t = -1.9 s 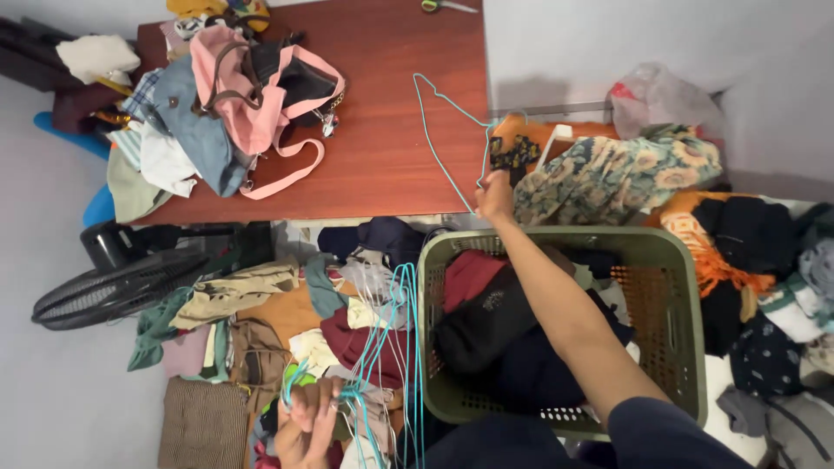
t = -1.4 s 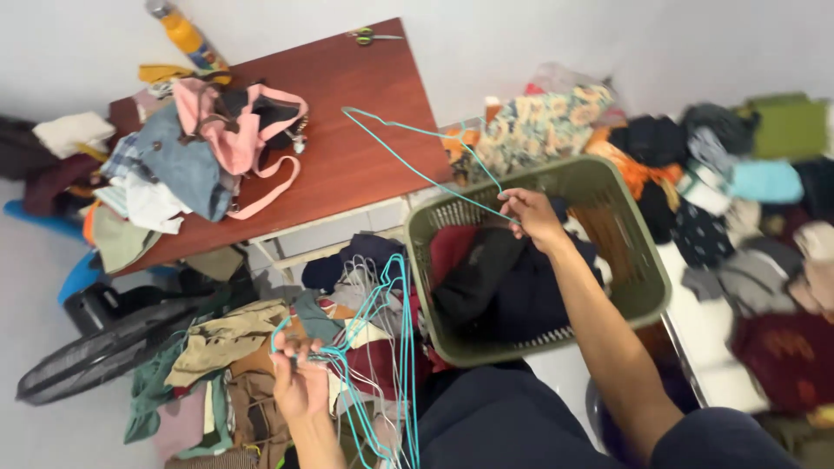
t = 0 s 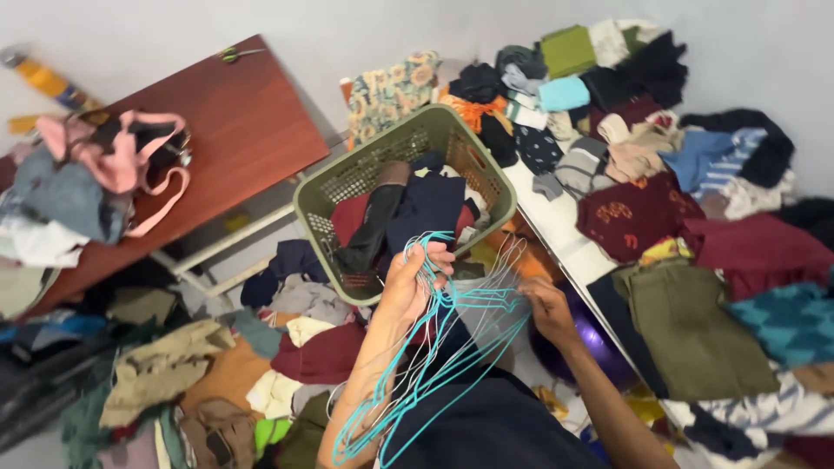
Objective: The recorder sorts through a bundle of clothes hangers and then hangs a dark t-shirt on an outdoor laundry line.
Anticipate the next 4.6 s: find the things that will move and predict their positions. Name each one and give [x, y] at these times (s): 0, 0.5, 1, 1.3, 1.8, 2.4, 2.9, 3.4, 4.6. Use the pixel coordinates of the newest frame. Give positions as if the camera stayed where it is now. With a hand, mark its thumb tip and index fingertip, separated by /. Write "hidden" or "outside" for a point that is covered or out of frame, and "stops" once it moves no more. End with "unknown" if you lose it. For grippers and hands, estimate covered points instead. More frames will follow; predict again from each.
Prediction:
bundle of teal and white wire hangers: [430, 332] [444, 349] [449, 314] [442, 315] [414, 316] [429, 330] [530, 326] outside outside
left hand: [419, 248]/[442, 249] [422, 282]/[441, 294] [461, 252]/[469, 271] [475, 259]/[480, 278] [453, 259]/[458, 277] [493, 280]/[493, 298] [620, 305]/[609, 321] outside outside
right hand: [528, 292]/[519, 290] [502, 276]/[494, 275] [542, 285]/[549, 264] [547, 331]/[560, 315] [533, 323]/[544, 310] [573, 358]/[577, 352] [677, 429]/[665, 426] outside outside

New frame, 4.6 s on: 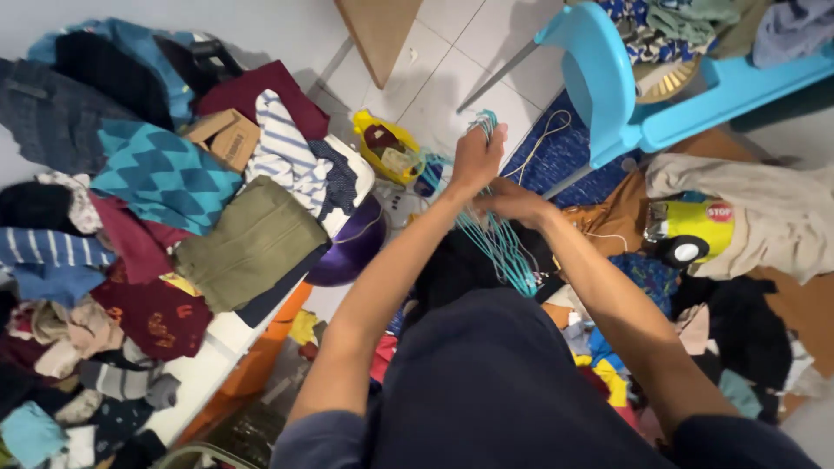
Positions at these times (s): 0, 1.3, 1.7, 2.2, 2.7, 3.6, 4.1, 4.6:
bundle of teal and white wire hangers: [489, 221] outside outside outside outside outside outside outside
left hand: [502, 120]/[500, 135] outside outside outside outside outside outside outside
right hand: [471, 201]/[468, 190] outside outside outside outside outside outside outside

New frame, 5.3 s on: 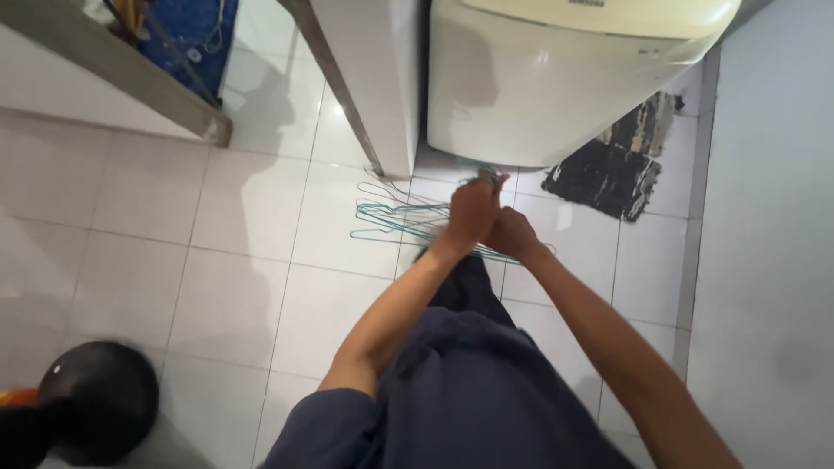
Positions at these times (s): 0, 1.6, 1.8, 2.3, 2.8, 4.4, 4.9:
bundle of teal and white wire hangers: [437, 221] outside outside outside outside outside outside
left hand: [505, 176]/[491, 183] outside outside outside outside outside outside

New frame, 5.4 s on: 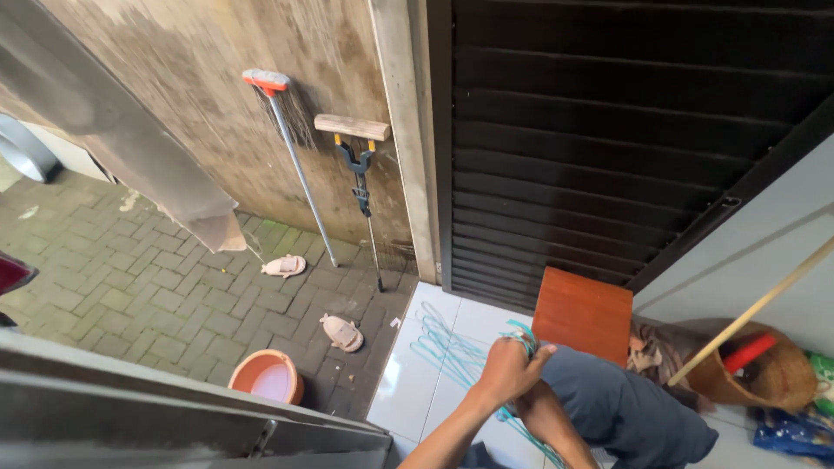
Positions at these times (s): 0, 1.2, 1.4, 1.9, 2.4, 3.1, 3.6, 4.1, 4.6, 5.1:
bundle of teal and white wire hangers: [476, 367] [487, 255] [482, 238] [473, 237] [466, 280] [603, 295] [602, 288] [591, 281] [591, 262] [594, 293]
teal wire hanger: hidden hidden hidden [521, 213] [772, 330] [829, 410] outside [675, 341] [587, 310] hidden
left hand: [553, 348]/[531, 359] [478, 241]/[479, 243] [483, 228]/[482, 231] [467, 230]/[468, 225] [474, 273]/[465, 263] [599, 295]/[594, 297] [604, 289]/[597, 285] [586, 285]/[583, 280] [567, 281]/[576, 268] [590, 312]/[601, 303]
right hand: [514, 388]/[513, 389] [484, 250]/[474, 237] [486, 235]/[483, 233] [525, 217]/[519, 216] [787, 360]/[773, 377] outside outside [714, 355]/[706, 353] [571, 327]/[571, 332] [616, 339]/[609, 341]

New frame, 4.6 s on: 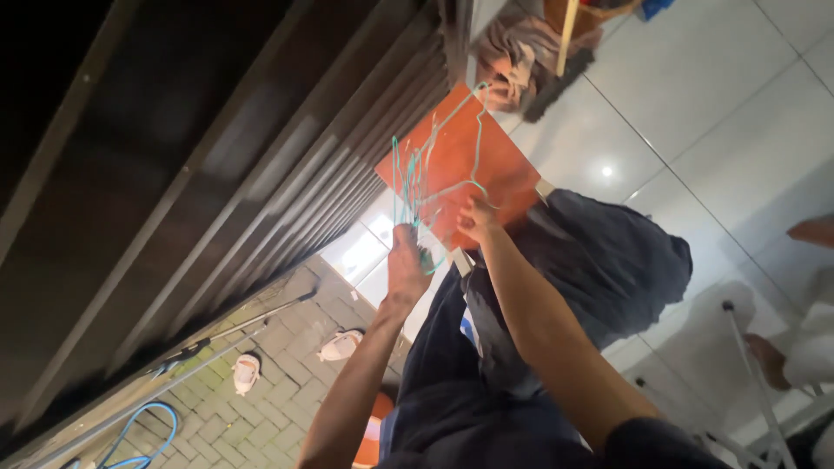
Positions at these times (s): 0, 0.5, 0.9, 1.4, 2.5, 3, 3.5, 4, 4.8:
bundle of teal and white wire hangers: [414, 195] [448, 166] [451, 164] [448, 169] [448, 212] [459, 236] [454, 273] [473, 320] [458, 329]
left hand: [424, 250]/[413, 228] [467, 191]/[464, 170] [454, 195]/[459, 179] [452, 188]/[457, 169] [430, 240]/[433, 222] [467, 243]/[475, 228] [460, 261]/[482, 248] [480, 344]/[513, 285] [479, 305]/[489, 289]
right hand: [465, 200]/[470, 201] [520, 216]/[514, 213] [529, 213]/[523, 209] [500, 222]/[491, 221] [484, 273]/[473, 268] [509, 265]/[500, 251] [512, 269]/[499, 257] [506, 322]/[493, 299] [526, 375]/[513, 323]

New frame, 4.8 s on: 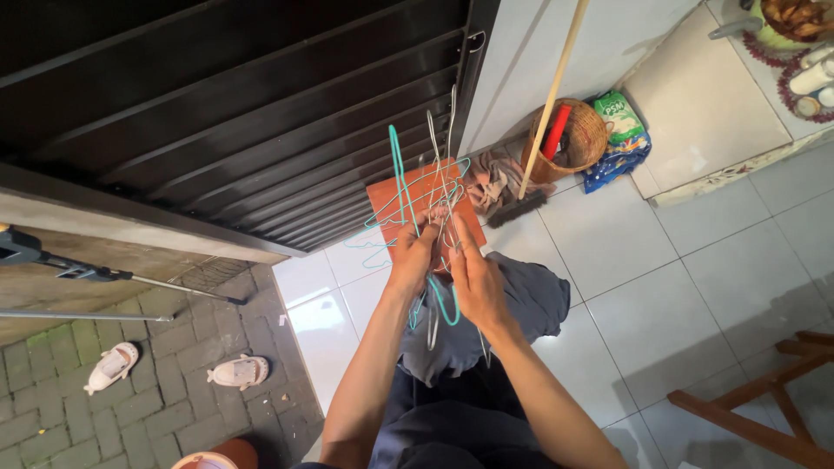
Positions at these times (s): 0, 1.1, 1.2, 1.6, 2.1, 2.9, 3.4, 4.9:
bundle of teal and white wire hangers: [420, 221] [428, 217] [430, 212] [434, 208] [437, 197] [427, 200] [422, 201] [432, 199]
thin white wire hanger: [463, 234] [528, 298] [534, 300] [542, 298] [548, 290] stops
left hand: [437, 220]/[447, 213] [408, 229]/[415, 229] [410, 226]/[416, 219] [421, 211]/[419, 203] [440, 199]/[440, 184] [422, 183]/[423, 169] [423, 184]/[421, 164] [440, 207]/[442, 201]
right hand: [456, 251]/[459, 216] [538, 286]/[531, 270] [549, 288]/[537, 273] [560, 290]/[548, 276] [567, 287]/[557, 276] [564, 288]/[555, 279] stops

